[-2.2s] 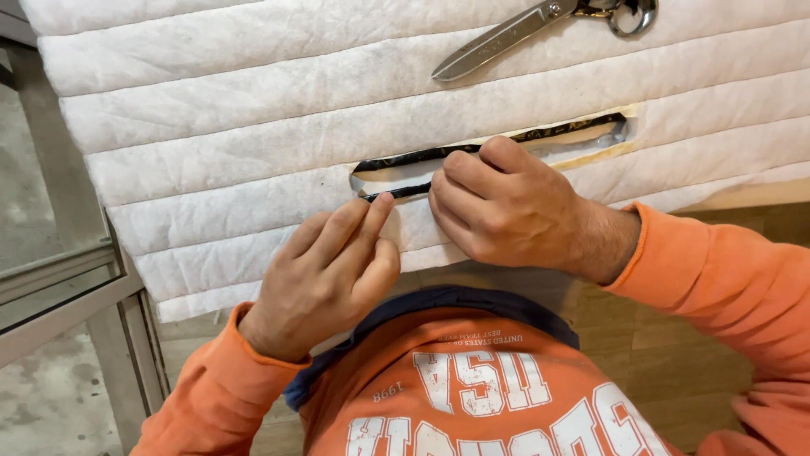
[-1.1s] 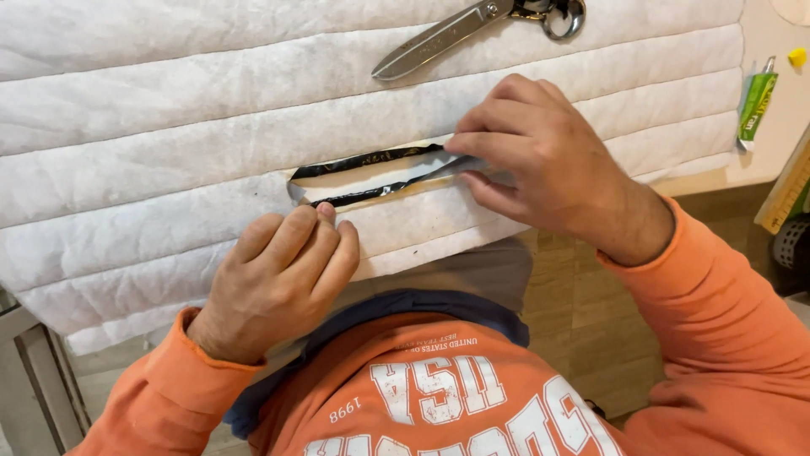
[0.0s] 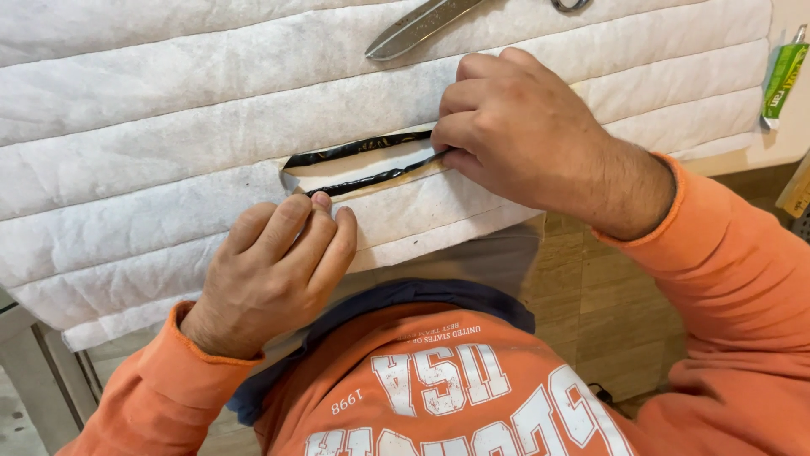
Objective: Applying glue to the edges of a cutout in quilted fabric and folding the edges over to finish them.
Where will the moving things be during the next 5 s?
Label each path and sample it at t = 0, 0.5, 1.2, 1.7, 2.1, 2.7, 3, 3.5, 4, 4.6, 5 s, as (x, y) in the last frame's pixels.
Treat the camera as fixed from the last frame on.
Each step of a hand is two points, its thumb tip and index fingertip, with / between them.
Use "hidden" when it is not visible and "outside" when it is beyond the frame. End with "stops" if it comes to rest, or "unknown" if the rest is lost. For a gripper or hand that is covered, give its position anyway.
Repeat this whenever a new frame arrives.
black fabric edge flap: (424, 163) (429, 169) (429, 168) (429, 167) (433, 165) (440, 162) (434, 165) (437, 165) (436, 164) (455, 159) (438, 166)
left hand: (333, 215)/(341, 216) (337, 226)/(356, 203) (385, 239)/(371, 181) (388, 241)/(369, 185) (385, 241)/(371, 186) (391, 237)/(373, 186) (393, 240)/(374, 185) (393, 238)/(373, 187) (392, 237)/(371, 186) (291, 194)/(292, 190) (398, 196)/(389, 203)
right hand: (440, 150)/(452, 146) (461, 139)/(468, 163) (450, 165)/(462, 170) (451, 175)/(456, 167) (545, 144)/(529, 133) (517, 138)/(517, 120) (519, 140)/(510, 129) (522, 130)/(519, 135) (520, 120)/(535, 140) (515, 117)/(540, 144) (520, 118)/(546, 145)

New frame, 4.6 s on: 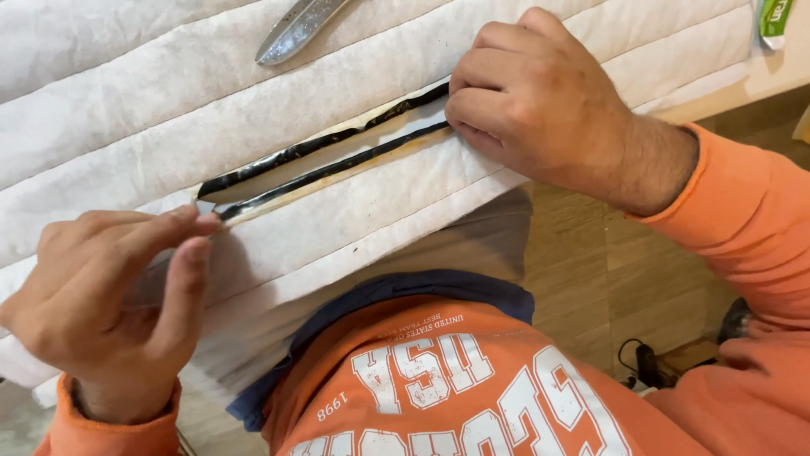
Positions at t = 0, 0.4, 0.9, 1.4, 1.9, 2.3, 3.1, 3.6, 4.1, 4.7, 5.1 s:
black fabric edge flap: (373, 153) (367, 160) (393, 147) (401, 144) (404, 141) (413, 142) (416, 143) (406, 148) (399, 148) (391, 145) (387, 146)
left hand: (189, 224)/(194, 218) (291, 211)/(283, 221) (414, 116)/(427, 94) (414, 110)/(435, 89) (435, 132)/(441, 128) (435, 156)/(464, 156) (441, 182)/(454, 169) (407, 203)/(413, 202) (420, 206)/(417, 180) (426, 203)/(420, 169) (420, 200)/(418, 169)
right hand: (443, 92)/(475, 117) (450, 92)/(483, 117) (450, 94)/(487, 118) (455, 94)/(484, 116) (456, 97)/(490, 121) (469, 88)/(498, 127) (468, 109)/(502, 136) (470, 117)/(492, 130) (466, 114)/(494, 136) (621, 51)/(617, 52) (495, 93)/(512, 77)

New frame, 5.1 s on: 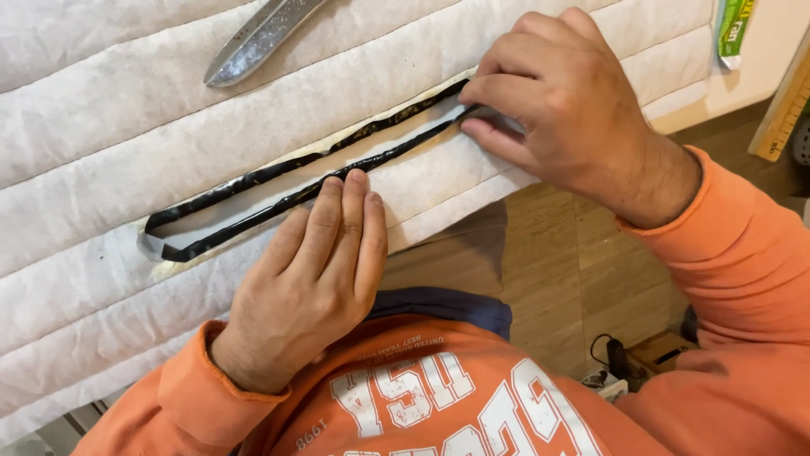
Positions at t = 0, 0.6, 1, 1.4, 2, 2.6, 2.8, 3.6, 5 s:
black fabric edge flap: (339, 175) (339, 174) (340, 181) (338, 186) (338, 187) (338, 175) (337, 176) (317, 187) (317, 187)
left hand: (375, 234)/(374, 199) (375, 235)/(374, 197) (373, 235)/(372, 196) (395, 218)/(419, 151) (402, 228)/(418, 147) (396, 222)/(418, 149) (400, 230)/(402, 160) (296, 398)/(279, 333) (265, 384)/(302, 381)
right hand: (456, 113)/(472, 98) (472, 91)/(488, 119) (466, 127)/(503, 146) (458, 148)/(492, 150) (487, 138)/(488, 133) (452, 216)/(439, 163) (450, 229)/(439, 163) (487, 251)/(491, 195) (446, 322)/(429, 317)

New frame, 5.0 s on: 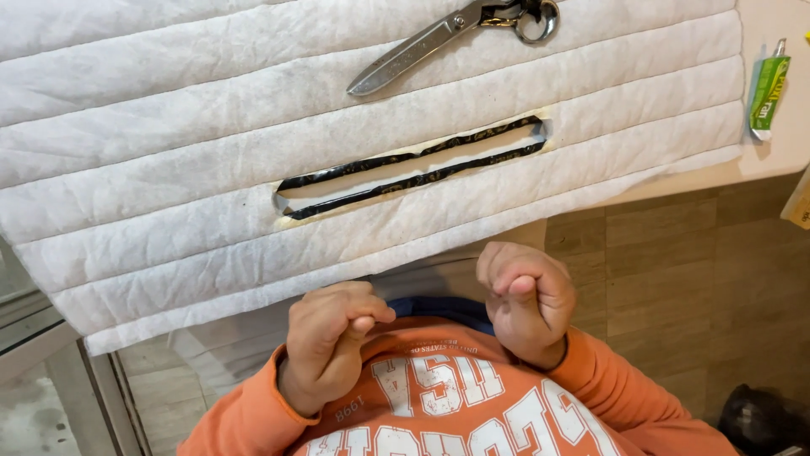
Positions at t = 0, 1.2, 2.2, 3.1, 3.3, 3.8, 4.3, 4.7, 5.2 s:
left hand: (367, 312)/(388, 324) (371, 306)/(389, 332) (355, 305)/(385, 328) (450, 218)/(459, 191) (449, 226)/(458, 195) (408, 290)/(411, 280) (434, 257)/(429, 193) (396, 271)/(389, 212) (391, 289)/(372, 217)
right hand: (516, 283)/(494, 292) (489, 261)/(474, 250) (506, 214)/(495, 211) (470, 194)/(467, 189) (474, 203)/(474, 193) (516, 248)/(512, 240) (418, 284)/(436, 183) (459, 267)/(495, 174) (405, 300)/(430, 191)

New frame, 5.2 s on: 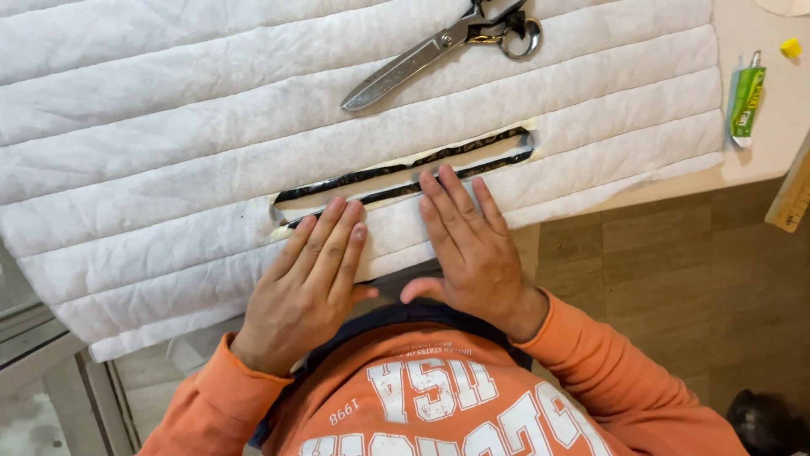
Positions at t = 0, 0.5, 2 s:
left hand: (386, 298)/(366, 227) (314, 317)/(305, 283) (267, 304)/(299, 314)
right hand: (399, 308)/(422, 202) (511, 280)/(539, 220) (485, 321)/(488, 267)

